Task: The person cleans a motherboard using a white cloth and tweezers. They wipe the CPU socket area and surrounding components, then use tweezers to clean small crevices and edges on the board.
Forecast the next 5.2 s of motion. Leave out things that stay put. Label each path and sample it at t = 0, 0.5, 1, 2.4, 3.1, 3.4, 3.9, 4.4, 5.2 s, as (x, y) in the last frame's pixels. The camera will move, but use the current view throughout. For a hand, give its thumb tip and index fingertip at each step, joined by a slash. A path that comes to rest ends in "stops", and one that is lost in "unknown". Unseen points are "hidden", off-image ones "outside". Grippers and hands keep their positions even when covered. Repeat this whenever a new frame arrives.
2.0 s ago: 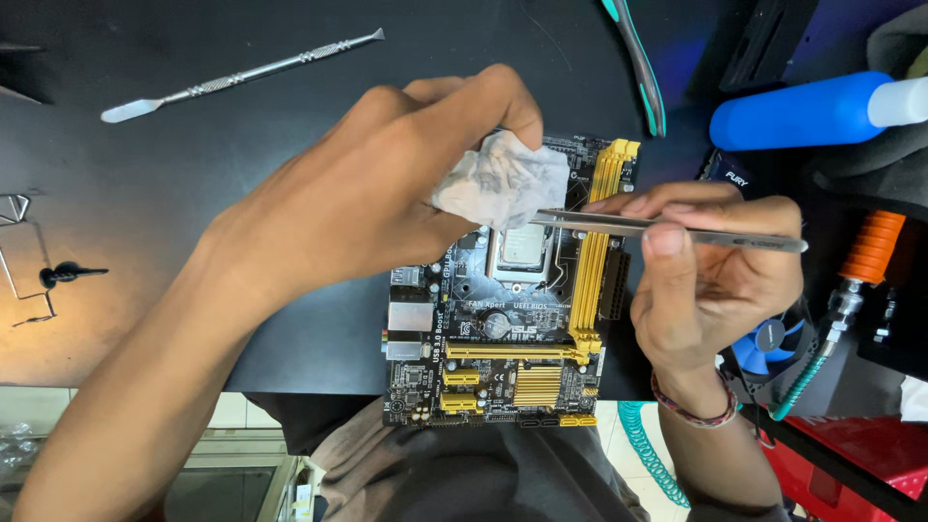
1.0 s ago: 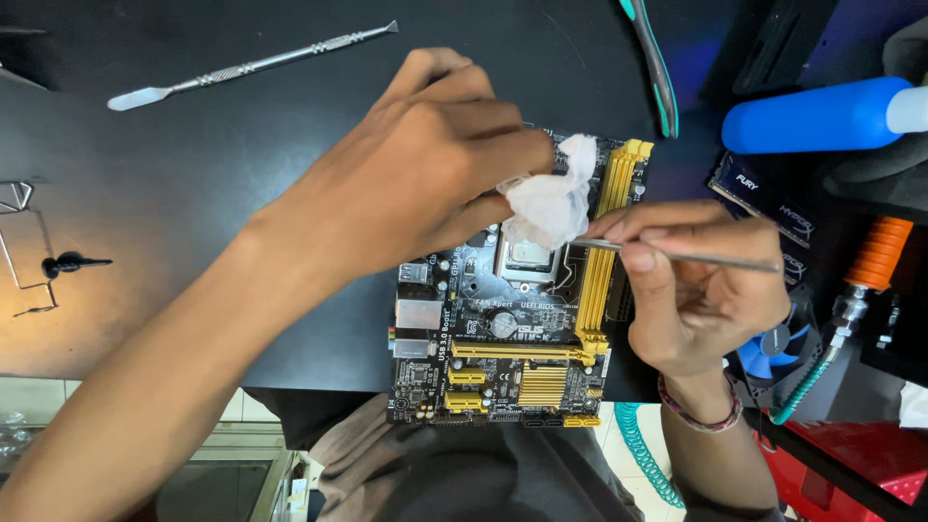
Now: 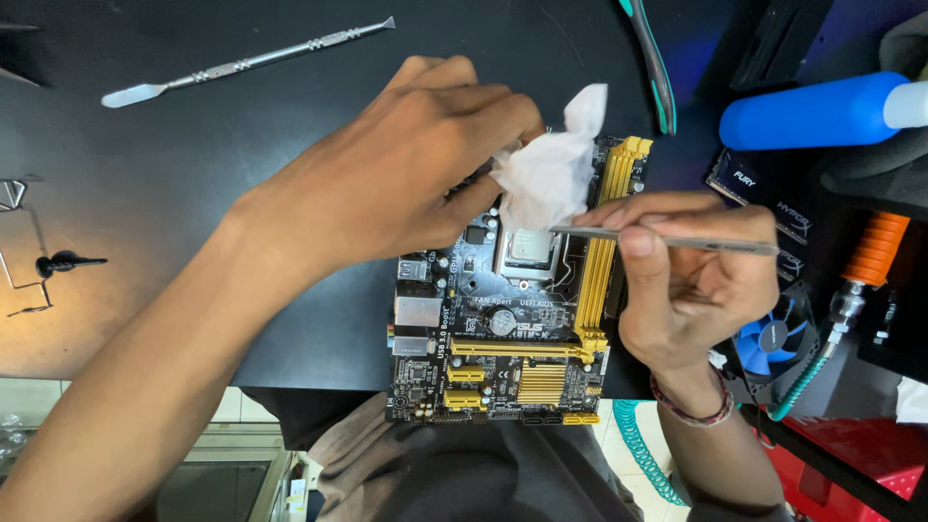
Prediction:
crumpled white cloth: (552, 171) (545, 169) (540, 170) (528, 172) (533, 164) (527, 158) (530, 151) (523, 185) (525, 189)
metal tweezers: (663, 239) (669, 210) (662, 217) (651, 233) (657, 189) (618, 101) (677, 201) (633, 247) (633, 275)
left hand: (481, 176)/(510, 151) (477, 178)/(511, 156) (484, 173)/(521, 153) (460, 177)/(521, 138) (470, 171)/(523, 143) (461, 170)/(485, 161) (470, 167)/(492, 159) (454, 172)/(491, 159) (452, 179)/(502, 154)
right hand: (632, 225)/(655, 221) (640, 193)/(657, 195) (636, 203)/(654, 205) (620, 221)/(640, 214) (628, 187)/(641, 182) (576, 115)/(587, 118) (650, 184)/(665, 180) (605, 245)/(624, 229) (608, 261)/(637, 253)

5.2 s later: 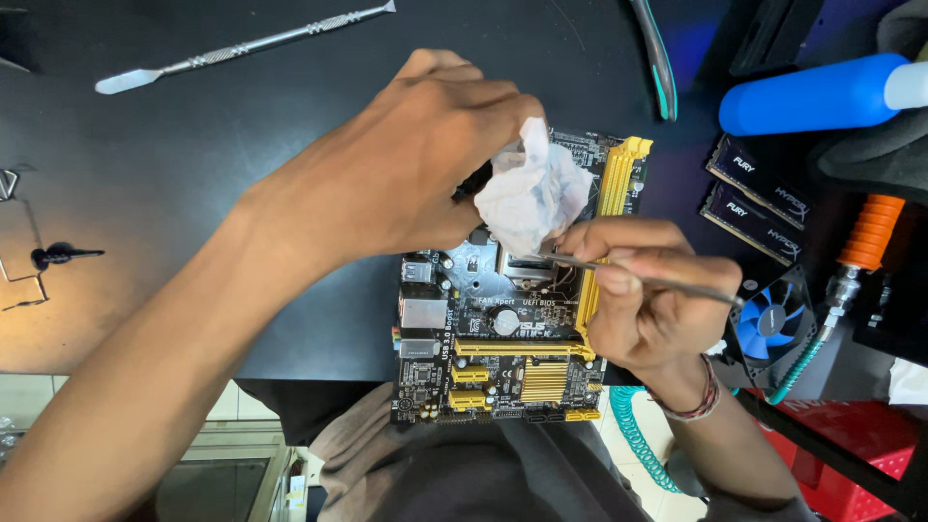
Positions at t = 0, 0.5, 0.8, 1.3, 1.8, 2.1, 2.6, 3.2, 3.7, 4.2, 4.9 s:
crumpled white cloth: (531, 191) (536, 183) (533, 186) (538, 181) (536, 184) (564, 166) (559, 178) (533, 180) (535, 180) (541, 173) (535, 179)
metal tweezers: (641, 278) (650, 247) (625, 300) (651, 251) (679, 224) (660, 243) (687, 245) (656, 265) (656, 249) (671, 243) (652, 247)
left hand: (457, 182)/(508, 157) (463, 182)/(509, 160) (462, 177)/(501, 159) (476, 183)/(518, 156) (491, 229)/(516, 161) (526, 193)/(517, 184) (519, 220)/(513, 179) (501, 226)/(497, 185) (491, 218)/(512, 161) (500, 210)/(503, 162) (489, 216)/(507, 160)
right hand: (615, 265)/(645, 257) (627, 233)/(641, 226) (601, 286)/(601, 277) (631, 239)/(646, 234) (660, 216)/(683, 210) (658, 236)/(672, 229) (677, 238)/(693, 230) (628, 250)/(659, 248) (638, 235)/(661, 237) (659, 227)/(672, 228) (634, 232)/(645, 231)

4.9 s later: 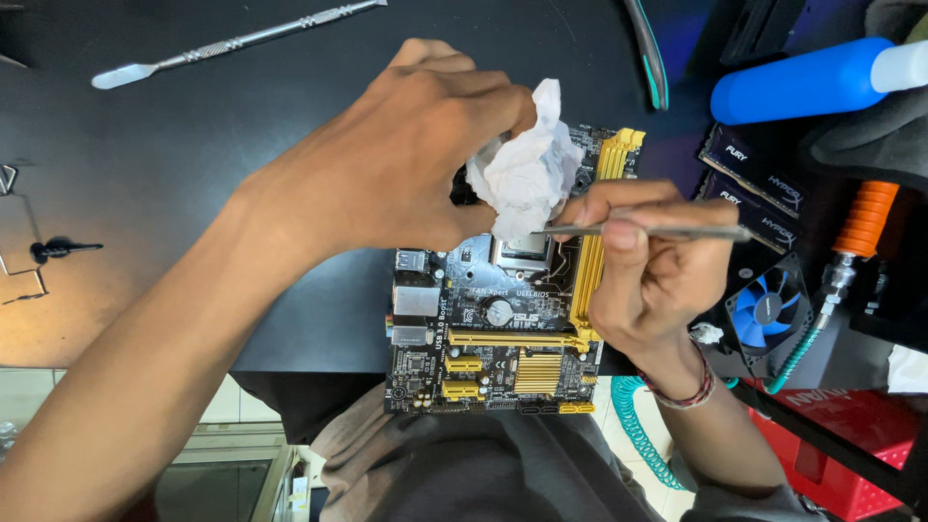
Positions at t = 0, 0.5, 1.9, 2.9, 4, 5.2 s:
crumpled white cloth: (526, 168) (527, 174) (514, 175) (565, 111) (555, 101) (553, 103)
metal tweezers: (641, 231) (647, 235) (624, 207) (709, 138) (626, 306) (613, 319)
black and gold motherboard: (510, 271) (511, 271) (514, 270) (533, 251) (535, 240) (531, 243)
left hand: (483, 206)/(498, 149) (483, 209)/(510, 153) (483, 217)/(497, 159) (503, 179)/(484, 170) (511, 127)/(524, 113) (508, 135)/(522, 118)
right hand: (622, 216)/(634, 215) (628, 227)/(650, 222) (598, 205)/(600, 207) (717, 120)/(697, 124) (615, 339)/(622, 294) (598, 336)/(609, 305)

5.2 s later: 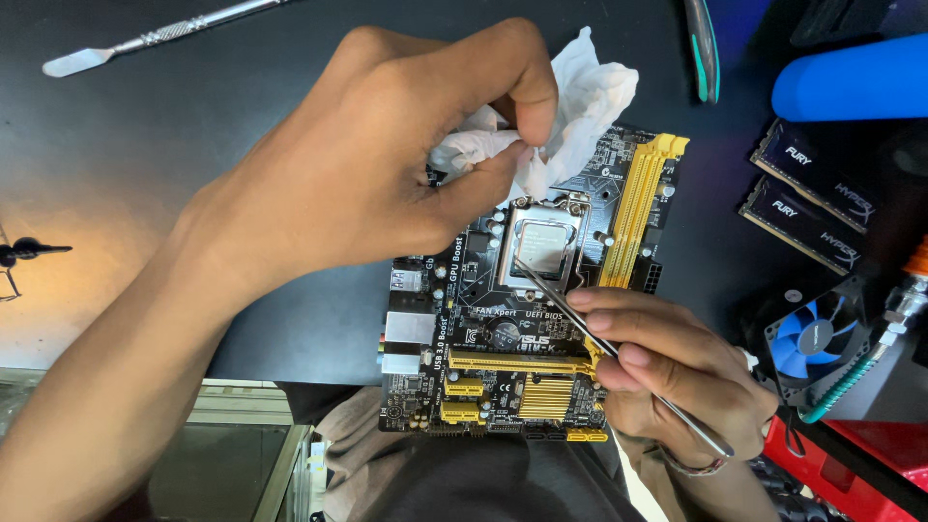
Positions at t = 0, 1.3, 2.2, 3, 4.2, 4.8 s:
crumpled white cloth: (563, 119) (545, 170) (543, 205) (544, 171) (575, 187) (576, 188)
metal tweezers: (624, 360) (720, 320) (764, 282) (688, 315) (660, 329) (634, 362)
left hand: (509, 152)/(522, 139) (546, 273)/(533, 169) (478, 233)/(565, 186) (494, 321)/(502, 284) (515, 265)/(523, 229) (514, 255)/(515, 226)
right hand: (606, 374)/(620, 345) (730, 300)/(753, 312) (783, 276)/(799, 279) (658, 293)/(670, 284) (653, 312)/(681, 310) (643, 396)/(614, 333)

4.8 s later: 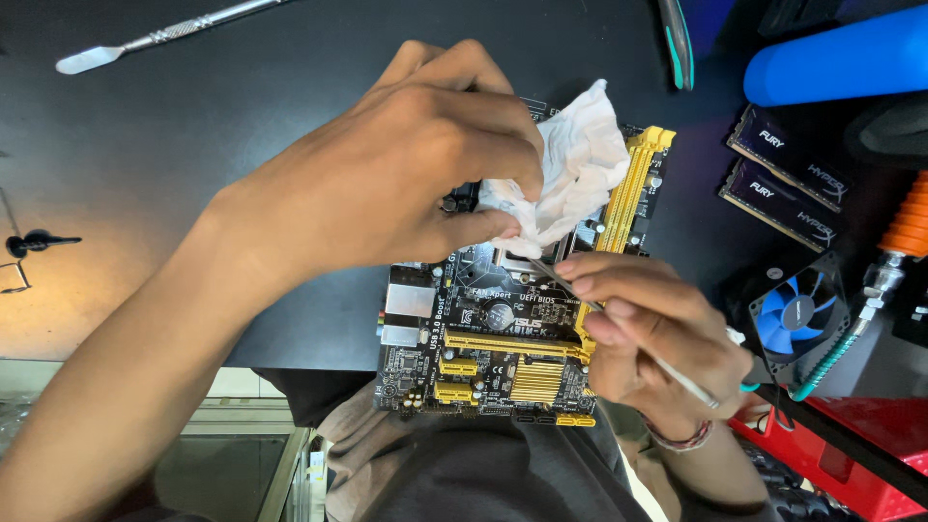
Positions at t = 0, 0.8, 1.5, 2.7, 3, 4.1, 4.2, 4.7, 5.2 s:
crumpled white cloth: (568, 170) (560, 170) (560, 168) (558, 174) (556, 171) (560, 149) stops
metal tweezers: (624, 332) (638, 300) (636, 322) (634, 307) (634, 311) (618, 321) (619, 319) (616, 323) (613, 325)
left hand: (511, 235)/(512, 205) (511, 241)/(496, 205) (508, 235)/(499, 202) (514, 239)/(490, 223) (515, 235)/(493, 222) (509, 202)/(505, 181) (510, 201)/(511, 179) (511, 201)/(508, 183) (513, 203)/(493, 185)
right hand: (632, 362)/(605, 307) (622, 281)/(618, 305) (627, 308)/(617, 293) (623, 286)/(610, 303) (617, 291)/(600, 289) (614, 318)/(621, 309) (609, 324)/(622, 297) (605, 326)/(616, 302) (605, 334)/(612, 311)

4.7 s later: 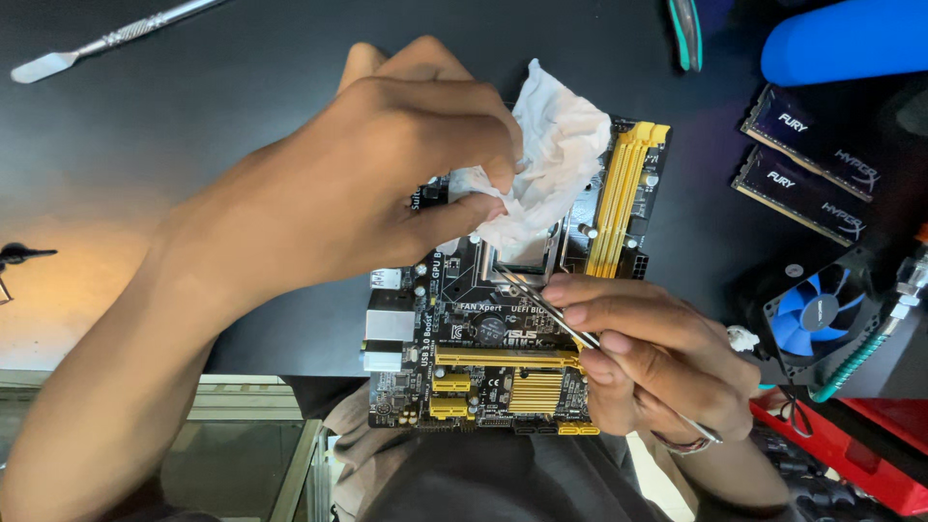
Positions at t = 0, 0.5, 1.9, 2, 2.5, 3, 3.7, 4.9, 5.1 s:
metal tweezers: (608, 352) (605, 350) (588, 370) (610, 358) (628, 355) (613, 326) (614, 322) (653, 303) (732, 297)
black and gold motherboard: (510, 278) (501, 283) (501, 287) (501, 289) (498, 287) (498, 285) (498, 286) (504, 291) (509, 300)
left hand: (493, 217)/(488, 200) (496, 219)/(471, 203) (489, 245)/(465, 219) (496, 228)/(469, 214) (491, 238)/(457, 221) (490, 236)/(457, 217) (483, 223)/(459, 216) (493, 216)/(485, 203) (497, 177)/(538, 189)
right hand: (595, 355)/(607, 329) (598, 360)/(605, 335) (564, 375)/(578, 354) (588, 370)/(609, 338) (621, 367)/(611, 320) (612, 320)/(607, 301) (612, 318)/(608, 297) (641, 297)/(651, 288) (758, 298)/(792, 298)

